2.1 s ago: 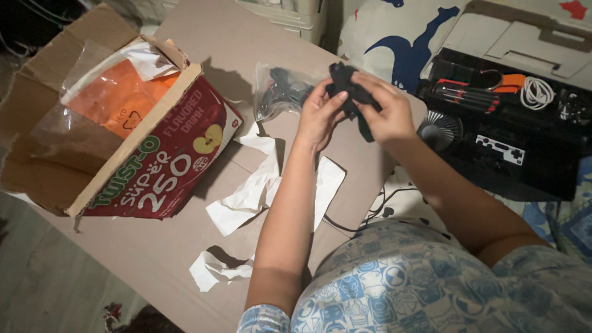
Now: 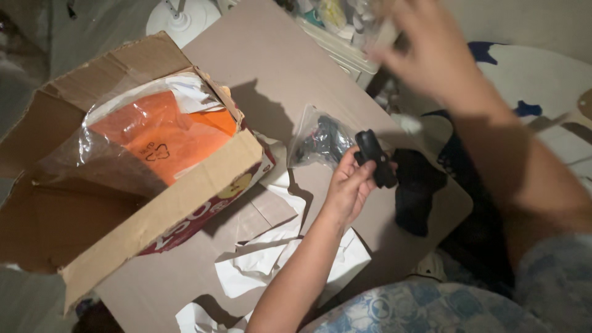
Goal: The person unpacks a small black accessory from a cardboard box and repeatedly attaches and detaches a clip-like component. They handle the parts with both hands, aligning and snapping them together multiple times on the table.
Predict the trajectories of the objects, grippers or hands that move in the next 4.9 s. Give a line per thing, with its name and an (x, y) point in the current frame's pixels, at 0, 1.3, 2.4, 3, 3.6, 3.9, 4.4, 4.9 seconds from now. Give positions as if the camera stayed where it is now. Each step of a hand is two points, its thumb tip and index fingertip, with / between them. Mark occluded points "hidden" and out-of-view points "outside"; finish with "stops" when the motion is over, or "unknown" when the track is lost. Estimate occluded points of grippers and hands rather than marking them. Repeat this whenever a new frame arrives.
black plastic clamp arm with knob: (375, 158) (403, 159) (423, 188) (426, 191) (417, 183) (425, 190) (423, 191) (414, 206)
black cloth: (416, 190) (464, 207) (449, 185) (453, 181) (443, 201) (463, 180) (449, 229) (436, 221)
left hand: (371, 164)/(373, 149) (395, 174)/(401, 152) (413, 193)/(417, 167) (414, 193)/(418, 165) (415, 190)/(414, 157) (419, 201)/(425, 165) (410, 195)/(416, 163) (419, 213)/(425, 178)

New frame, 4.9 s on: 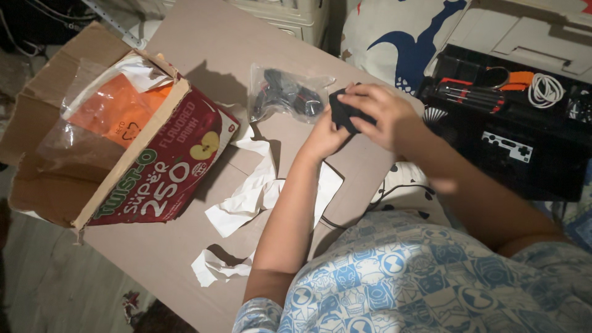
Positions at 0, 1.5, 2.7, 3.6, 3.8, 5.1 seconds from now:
black plastic clamp arm with knob: (340, 113) (341, 92) (344, 98) stops
black cloth: (352, 111) (358, 122) stops
left hand: (355, 124)/(351, 95) (342, 114)/(332, 78) (341, 109)/(340, 88) stops
right hand: (355, 122)/(342, 99) (356, 112)/(360, 95) (358, 114)/(359, 97) (366, 101)/(364, 93) (366, 110)/(361, 100) (365, 106)/(363, 88)

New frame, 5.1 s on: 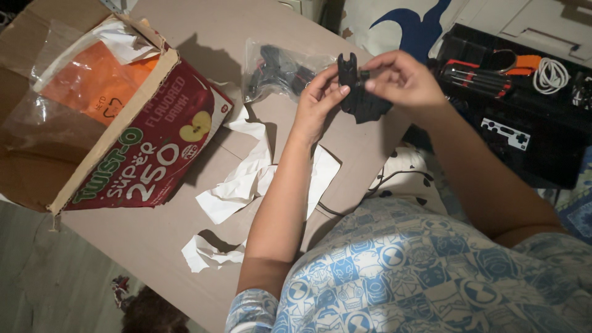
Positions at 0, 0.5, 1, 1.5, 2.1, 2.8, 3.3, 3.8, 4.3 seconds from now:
right hand: (371, 87)/(370, 66) (377, 73)/(371, 72) (393, 54)/(375, 59) (410, 46)/(383, 53) (403, 46)/(381, 55) (395, 53)/(379, 55) (380, 67)/(376, 59) (373, 83)/(369, 72) (375, 73)/(369, 85)

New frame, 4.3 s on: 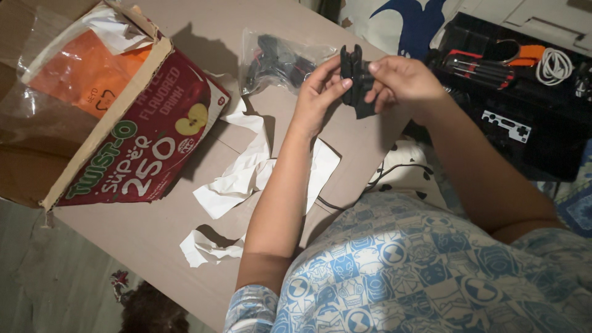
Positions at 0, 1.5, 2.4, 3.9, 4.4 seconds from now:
black plastic clamp arm with knob: (352, 73) (334, 90) (333, 92) (338, 90) (339, 89)
left hand: (348, 83)/(348, 56) (326, 89)/(319, 75) (332, 98)/(324, 81) (336, 102)/(329, 80) (337, 101)/(330, 80)
right hand: (376, 66)/(370, 79) (347, 99)/(349, 74) (348, 99)/(345, 84) (353, 93)/(350, 76) (353, 92)/(351, 75)

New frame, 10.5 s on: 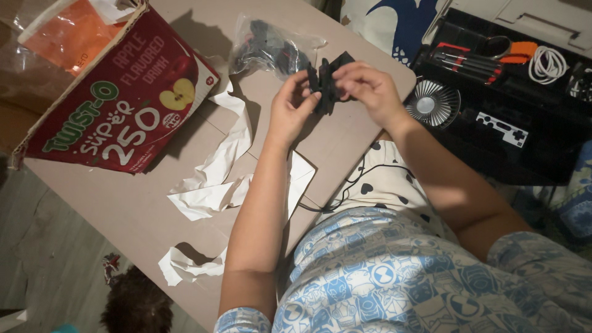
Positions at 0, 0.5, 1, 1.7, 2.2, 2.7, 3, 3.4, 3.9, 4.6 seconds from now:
right hand: (348, 84)/(342, 82) (352, 77)/(343, 78) (355, 76)/(344, 74) (359, 73)/(344, 77) stops

